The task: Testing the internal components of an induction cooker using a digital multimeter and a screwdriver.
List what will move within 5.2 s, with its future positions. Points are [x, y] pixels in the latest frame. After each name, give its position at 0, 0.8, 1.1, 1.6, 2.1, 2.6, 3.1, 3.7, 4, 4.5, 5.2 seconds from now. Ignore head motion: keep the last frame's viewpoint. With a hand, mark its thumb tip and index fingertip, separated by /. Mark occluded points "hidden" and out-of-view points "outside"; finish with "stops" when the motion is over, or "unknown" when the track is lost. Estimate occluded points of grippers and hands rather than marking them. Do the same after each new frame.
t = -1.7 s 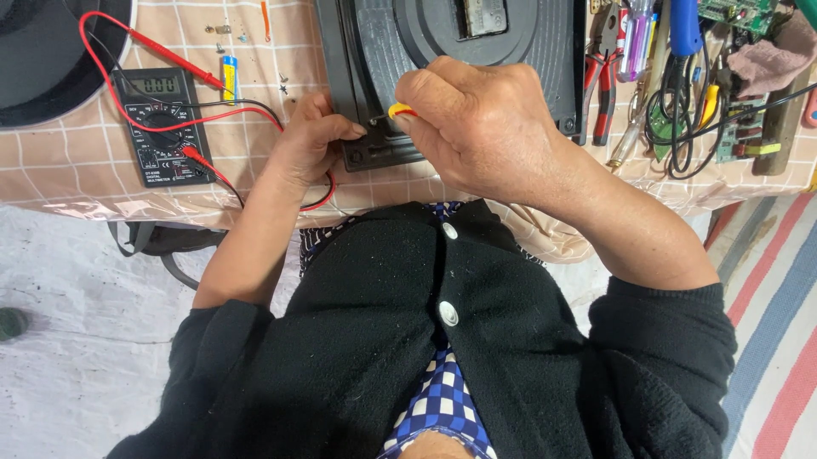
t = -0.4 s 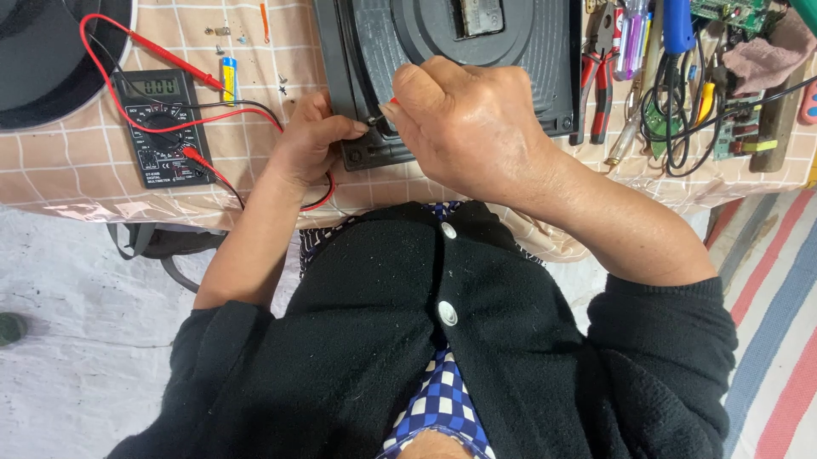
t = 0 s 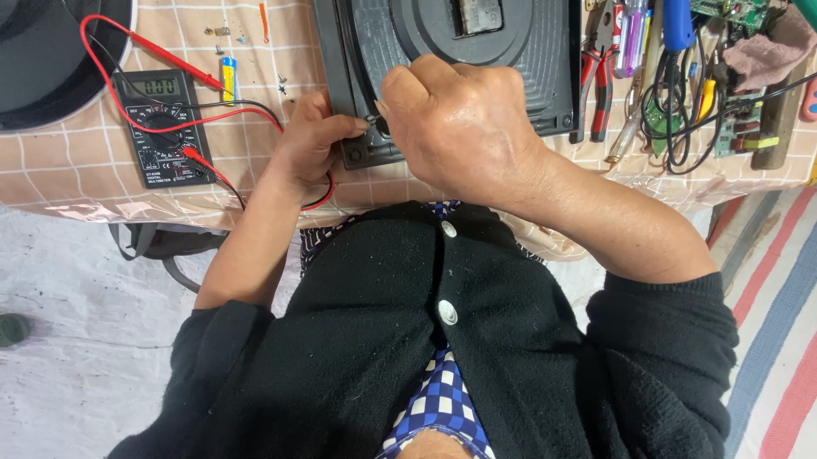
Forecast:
right hand: [398, 87]/[416, 105] [402, 95]/[417, 99] [403, 97]/[418, 105] [404, 99]/[420, 116] [403, 102]/[418, 119] [404, 105]/[413, 120] [404, 101]/[413, 113] [398, 105]/[406, 115] [400, 107]/[401, 109] stops

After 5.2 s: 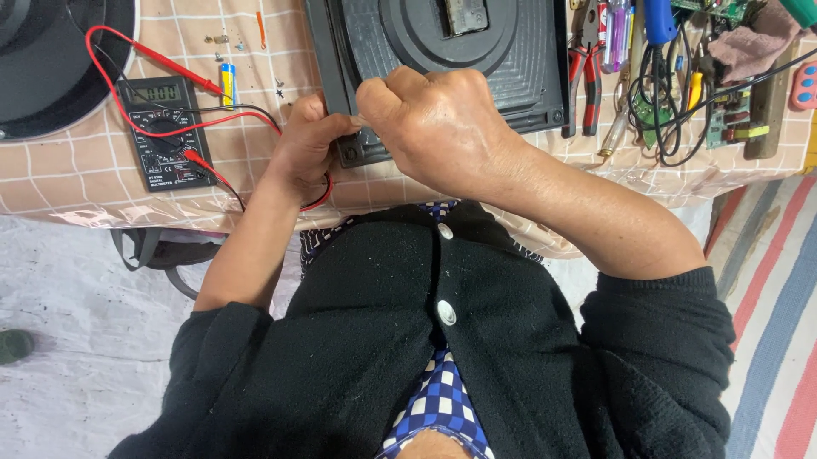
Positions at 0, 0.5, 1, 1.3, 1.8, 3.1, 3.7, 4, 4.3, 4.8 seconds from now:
right hand: [385, 104]/[387, 108] [387, 100]/[394, 96] [405, 117]/[389, 104] [408, 115]/[384, 104] [404, 110]/[389, 103] [401, 104]/[394, 98] stops

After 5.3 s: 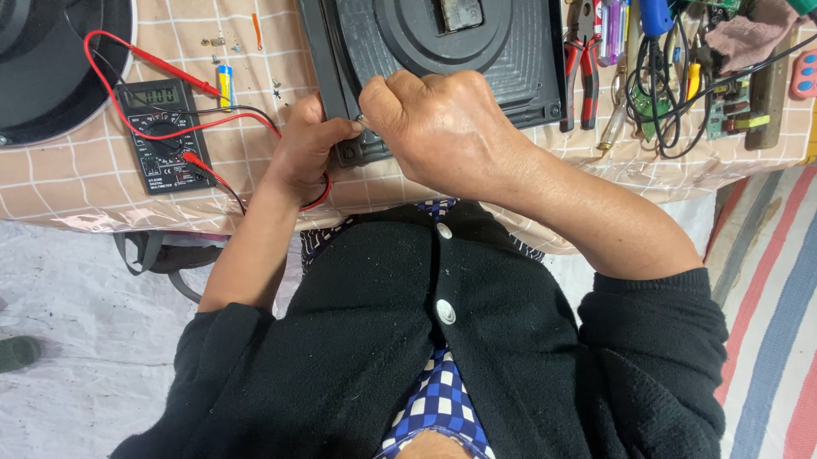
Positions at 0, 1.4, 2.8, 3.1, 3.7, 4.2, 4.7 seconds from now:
right hand: [391, 103]/[386, 100] [381, 105]/[390, 107] [385, 98]/[397, 106] [389, 88]/[406, 99] [389, 94]/[414, 101] [393, 96]/[419, 102] [375, 109]/[416, 111]

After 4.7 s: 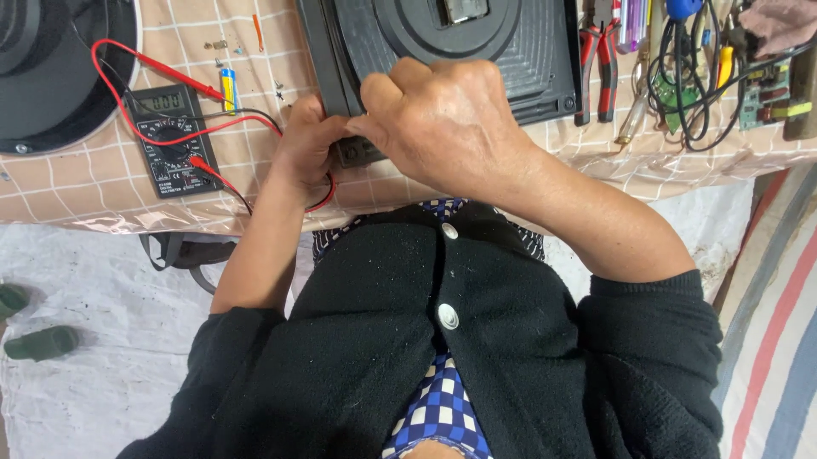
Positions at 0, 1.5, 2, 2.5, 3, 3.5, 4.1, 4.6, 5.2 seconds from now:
yellow and red screwdriver: hidden hidden hidden hidden hidden hidden hidden [444, 107] [688, 49]
right hand: [360, 110]/[400, 110] [381, 116]/[367, 105] [373, 116]/[365, 107] [372, 118]/[367, 109] [365, 116]/[363, 111] [365, 112]/[367, 109] [370, 103]/[371, 97] [465, 113]/[473, 107] [709, 77]/[725, 58]

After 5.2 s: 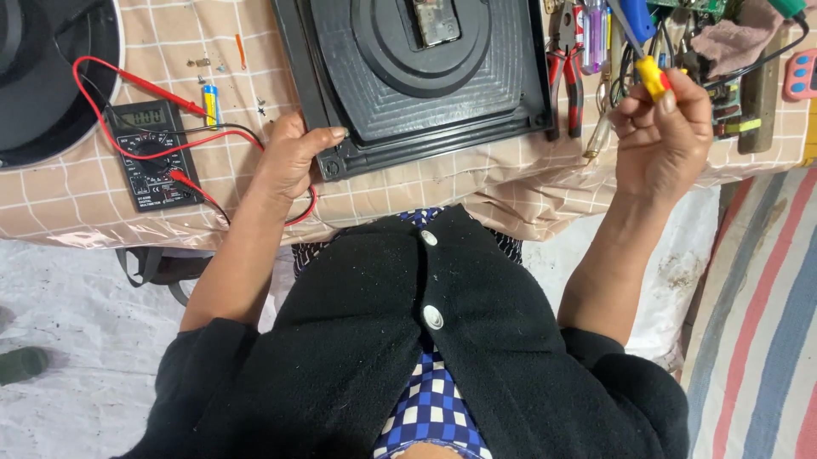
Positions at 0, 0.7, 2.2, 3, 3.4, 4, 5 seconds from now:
yellow and red screwdriver: [646, 69] [630, 40] outside [546, 75] [549, 79] [540, 89] [532, 107]
square black plastic casing: [420, 61] [417, 47] [409, 42] [414, 67] [416, 61] [421, 55] [419, 64]
left hand: [335, 138]/[337, 122] [330, 142]/[333, 124] [301, 128]/[293, 70] [286, 108]/[282, 78] [286, 91]/[266, 45] [283, 89]/[288, 75] [300, 91]/[297, 87]
right hand: [666, 94]/[678, 76] [614, 62]/[621, 46] [556, 10]/[539, 25] [541, 91]/[530, 89] [545, 93]/[534, 93] [531, 102]/[541, 74] [518, 119]/[520, 114]

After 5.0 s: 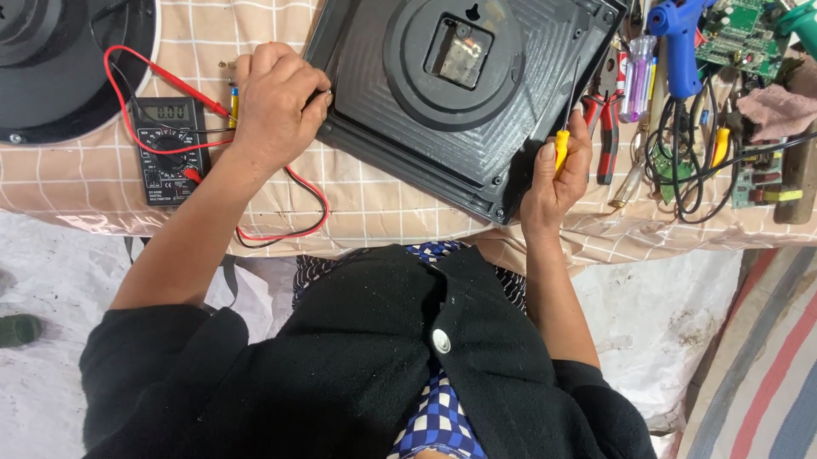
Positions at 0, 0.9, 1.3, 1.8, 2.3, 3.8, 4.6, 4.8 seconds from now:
yellow and red screwdriver: [563, 136] [558, 136] [556, 134] [556, 133] [554, 133] [546, 130] stops
left hand: [329, 94]/[326, 91] [326, 89]/[323, 93] [325, 88]/[323, 86] [312, 85]/[314, 95] [315, 81]/[310, 88] [311, 71]/[304, 70] [245, 29]/[233, 41] [222, 35]/[205, 32]
right hand: [547, 147]/[550, 141] [543, 145]/[549, 135] [541, 143]/[547, 136] [540, 143]/[546, 133] [538, 142]/[545, 134] [533, 138]/[539, 136] stops

